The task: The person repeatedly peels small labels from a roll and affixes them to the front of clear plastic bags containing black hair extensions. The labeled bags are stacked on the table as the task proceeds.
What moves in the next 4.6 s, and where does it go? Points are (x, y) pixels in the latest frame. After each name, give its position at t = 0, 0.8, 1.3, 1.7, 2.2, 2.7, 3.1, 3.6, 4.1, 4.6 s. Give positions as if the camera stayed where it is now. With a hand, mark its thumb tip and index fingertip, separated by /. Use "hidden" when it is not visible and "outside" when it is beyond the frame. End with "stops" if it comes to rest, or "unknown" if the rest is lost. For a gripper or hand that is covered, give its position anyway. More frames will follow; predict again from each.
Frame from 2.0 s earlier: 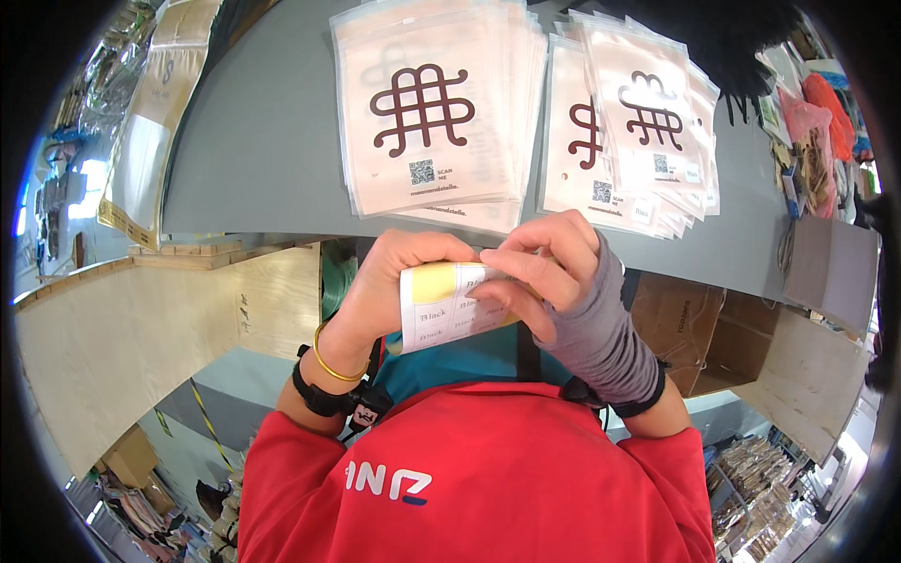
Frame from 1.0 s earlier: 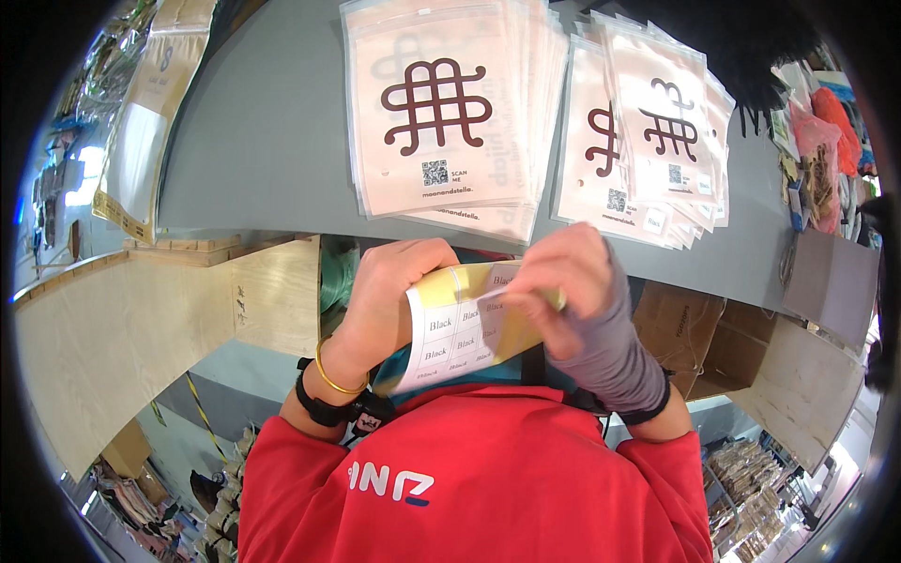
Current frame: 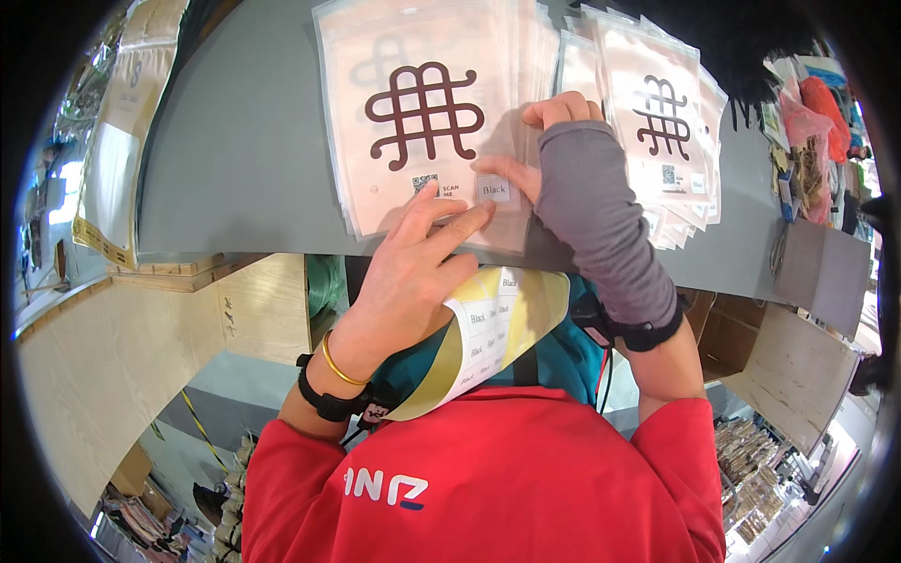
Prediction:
yellow-backed label sheet: (496, 327) (477, 319) (461, 341) (498, 299) (500, 278) (497, 274) (490, 302) (505, 301) (482, 346) (458, 358)
pink zip bag with logo: (422, 115) (655, 130) (655, 130) (655, 130) (655, 130) (655, 130) hidden hidden hidden hidden
pink zip bag with logo: hidden (412, 86) (412, 86) (412, 86) (412, 86) (446, 83) (622, 74) (656, 132) stops
small white "Black" label: (510, 283) (503, 276) (487, 285) (507, 130) (483, 153) (504, 156) (666, 140) (691, 197) stops
small white "Black" label: hidden hidden hidden hidden hidden hidden hidden (453, 300) (448, 315) (442, 334)
left hand: (448, 286)/(455, 273) (461, 307)/(450, 281) (464, 298)/(451, 313) (449, 302)/(423, 285) (456, 270)/(442, 248) (459, 280)/(434, 261) (444, 305)/(425, 288) (486, 280)/(481, 256) (472, 321)/(458, 303) (449, 332)/(444, 325)
right hand: (496, 152)/(524, 140) (523, 304)/(542, 235) (503, 297)/(507, 289) (526, 148)/(532, 142) (468, 143)/(477, 129) (497, 86)/(530, 90) (663, 80)/(666, 80) (503, 260)/(530, 221) (458, 341)/(473, 298) (450, 345)/(464, 316)

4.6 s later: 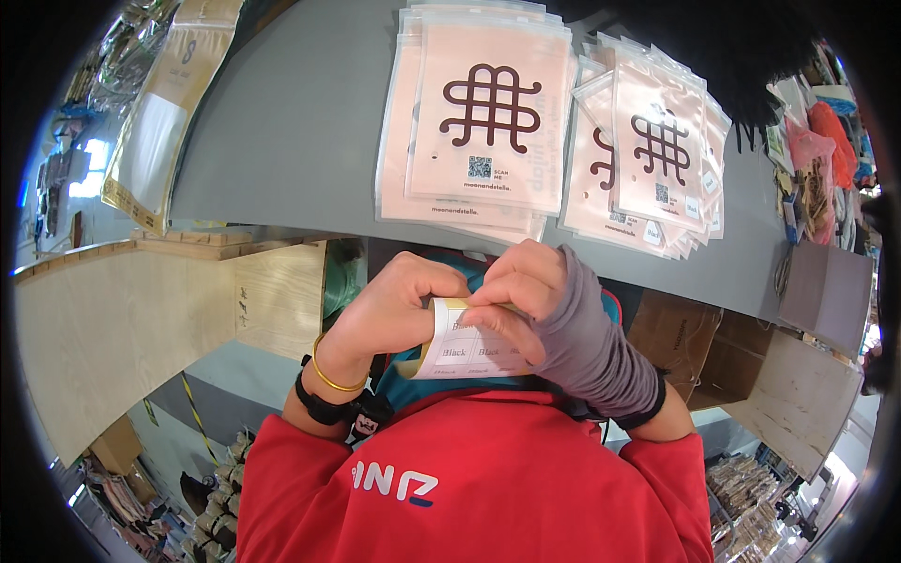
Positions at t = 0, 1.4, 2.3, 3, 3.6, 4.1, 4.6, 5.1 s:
yellow-backed label sheet: (472, 342) (473, 312) (518, 295) (499, 299) (488, 307) (488, 306) (551, 319) (547, 314)
pink zip bag with logo: (489, 111) (489, 111) (489, 111) (638, 107) (673, 135) stops
small white "Black" label: (459, 315) (496, 303) (534, 190) (684, 173) (701, 197) stops
small white "Black" label: hidden hidden hidden (505, 286) (510, 289) (505, 283) (538, 198) (697, 196)
left hand: (464, 320)/(459, 313) (460, 295)/(448, 287) (489, 278)/(486, 269) (469, 277)/(484, 261) (490, 284)/(499, 277) (489, 274)/(494, 276) (487, 269)/(507, 261) (487, 272)/(503, 259)
right hand: (465, 328)/(482, 295) (519, 290)/(528, 281) (546, 157)/(575, 148) (680, 122)/(689, 121) (507, 298)/(531, 267) (527, 288)/(534, 281) (545, 190)/(558, 186) (547, 176)/(582, 136)

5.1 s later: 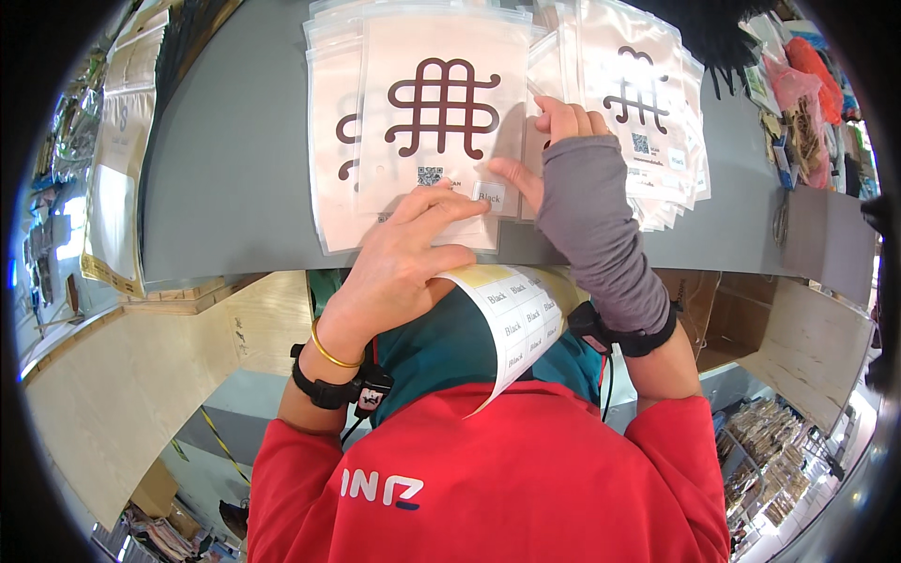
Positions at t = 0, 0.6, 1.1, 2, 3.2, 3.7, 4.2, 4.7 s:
yellow-backed label sheet: (518, 312) (492, 319) (453, 316) (446, 324) (450, 329) (485, 309) (472, 337) (450, 367)
pink zip bag with logo: (441, 111) (617, 62) (632, 88) (632, 88) (632, 88) hidden hidden hidden
pink zip bag with logo: hidden (388, 140) (388, 140) (388, 140) (410, 117) (650, 103) (681, 134) (681, 134)
small white "Black" label: hidden (491, 262) (498, 271) (507, 255) (468, 189) (587, 187) (687, 196) (687, 196)
left hand: (449, 277)/(461, 262) (435, 274)/(439, 245) (457, 274)/(452, 261) (413, 293)/(410, 276) (432, 294)/(426, 275) (441, 289)/(447, 264) (446, 310)/(450, 279) (441, 327)/(419, 314)
right hand: (498, 162)/(529, 111) (624, 101)/(639, 68) (483, 298)/(497, 262) (493, 268)/(496, 262) (457, 121)/(493, 117) (607, 158)/(623, 122) (483, 301)/(504, 260) (433, 341)/(429, 317)

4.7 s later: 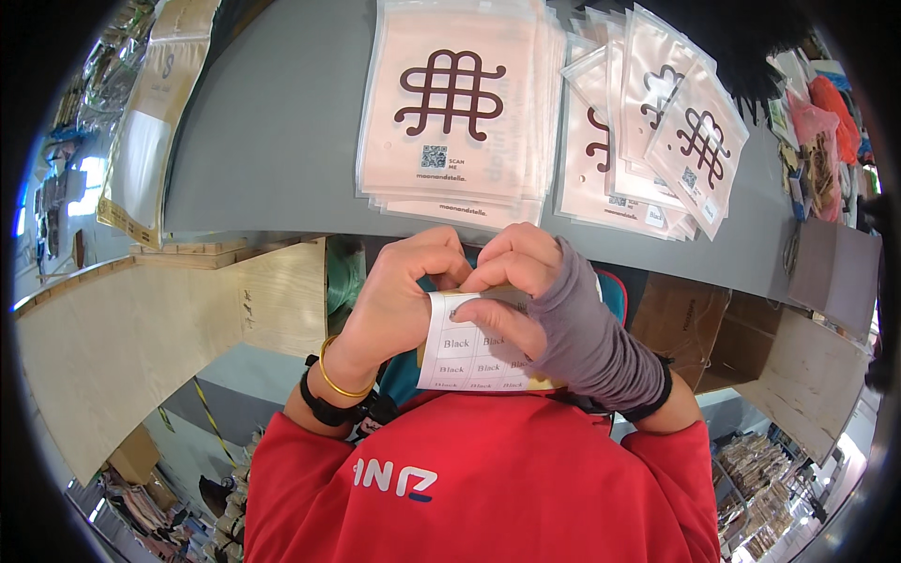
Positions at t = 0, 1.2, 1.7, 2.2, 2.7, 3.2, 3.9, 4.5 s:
yellow-backed label sheet: (481, 346) (511, 312) (521, 319) (512, 323) (487, 335) (525, 328) (527, 321) (528, 315)
pink zip bag with logo: (448, 99) (448, 99) (494, 94) (669, 130) (669, 130) (669, 130) (669, 130) hidden
pink zip bag with logo: hidden hidden hidden (462, 109) (462, 109) (462, 109) (459, 111) (626, 101)
small white "Black" label: (456, 308) (502, 171) (556, 165) (702, 200) (702, 200) (702, 200) (702, 200) hidden
small white "Black" label: hidden (500, 269) (506, 286) (508, 291) (503, 298) (534, 176) (514, 179) (583, 171)
left hand: (476, 306)/(456, 291) (466, 258)/(472, 242) (487, 284)/(484, 264) (490, 271)/(491, 267) (496, 301)/(490, 288) (461, 268)/(475, 254) (467, 257)/(478, 243) (467, 265)/(446, 253)
right hand: (466, 319)/(471, 290) (504, 162)/(532, 139) (560, 109)/(575, 104) (552, 280)/(570, 230) (514, 313)/(531, 290) (546, 179)/(559, 171) (520, 142)/(552, 127) (639, 135)/(662, 112)

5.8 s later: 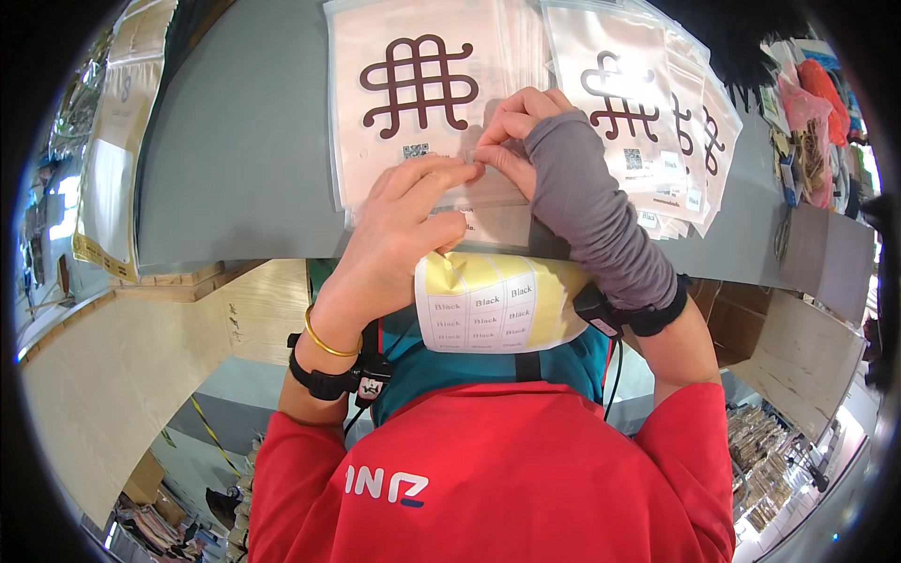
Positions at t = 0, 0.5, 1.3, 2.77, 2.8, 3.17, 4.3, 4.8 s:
yellow-backed label sheet: (498, 303) (490, 299) (508, 335) (501, 357) (502, 354) (478, 345) (483, 345) (512, 322)
pink zip bag with logo: (417, 90) (427, 92) (607, 61) (656, 113) stops
small white "Black" label: (479, 160) (492, 157) (637, 128) (693, 181) stops
small white "Black" label: hidden hidden (428, 336) (461, 312) (462, 312) (461, 309) (461, 302) (495, 177)
left hand: (454, 250)/(439, 237) (444, 266)/(415, 259) (434, 279)/(402, 270) (473, 304)/(439, 300) (473, 303)/(438, 299) (472, 298)/(439, 293) (464, 295)/(433, 292) (455, 274)/(458, 268)
right hand: (481, 154)/(494, 137) (498, 109)/(520, 107) (650, 89)/(664, 82) (474, 332)/(493, 302) (474, 329)/(493, 298) (472, 322)/(486, 295) (471, 306)/(485, 291) (508, 168)/(518, 159)

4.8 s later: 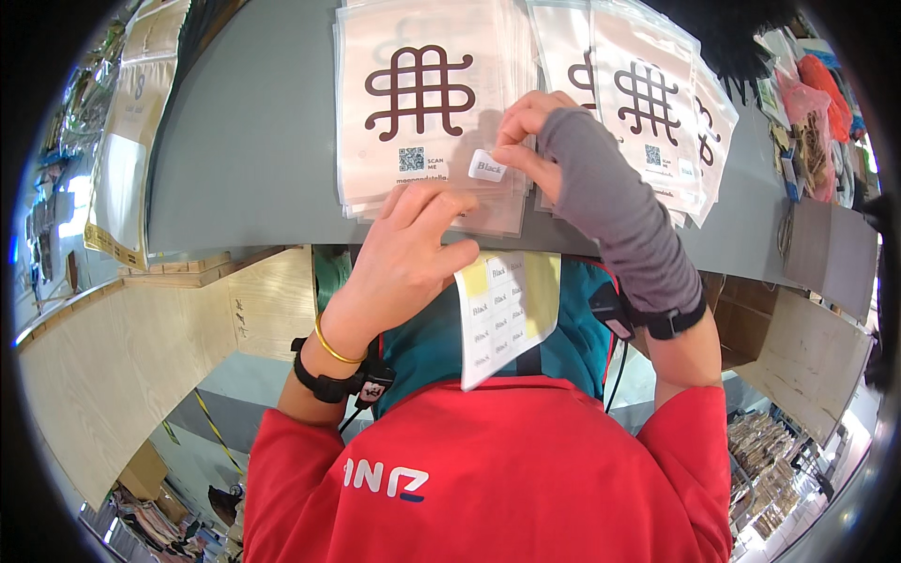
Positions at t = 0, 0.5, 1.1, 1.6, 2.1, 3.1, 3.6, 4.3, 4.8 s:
yellow-backed label sheet: (507, 310) (504, 303) (498, 313) (498, 324) (526, 311) (512, 274) (500, 289) (487, 375) (461, 321)
pink zip bag with logo: (418, 96) (418, 96) (459, 76) (589, 51) (589, 51) (618, 74) (633, 92) hidden hidden
pink zip bag with logo: hidden hidden hidden (428, 69) (428, 69) (428, 69) (433, 74) (620, 75) (620, 75)
small white "Black" label: (489, 167) (477, 168) (528, 142) (649, 112) (649, 112) (649, 112) (649, 112) hidden hidden
small white "Black" label: (498, 272) (496, 267) (487, 280) (485, 270) (522, 162) (482, 155) (483, 150) (675, 134) (675, 134)
small white "Black" label: hidden hidden hidden hidden hidden hidden hidden (490, 305) (499, 287)
left hand: (451, 263)/(453, 256) (444, 257)/(450, 251) (453, 279)/(434, 274) (448, 271)/(438, 270) (440, 264)/(460, 252) (428, 251)/(446, 251) (407, 271)/(422, 259) (429, 308)/(435, 285) (461, 301)/(469, 279)
right hand: (500, 158)/(511, 150) (475, 162)/(499, 133) (547, 91)/(552, 91) (495, 285)/(494, 251) (536, 163)/(542, 157) (537, 119)/(580, 78) (482, 106)/(512, 99) (492, 367)/(478, 277) (500, 305)/(501, 278)

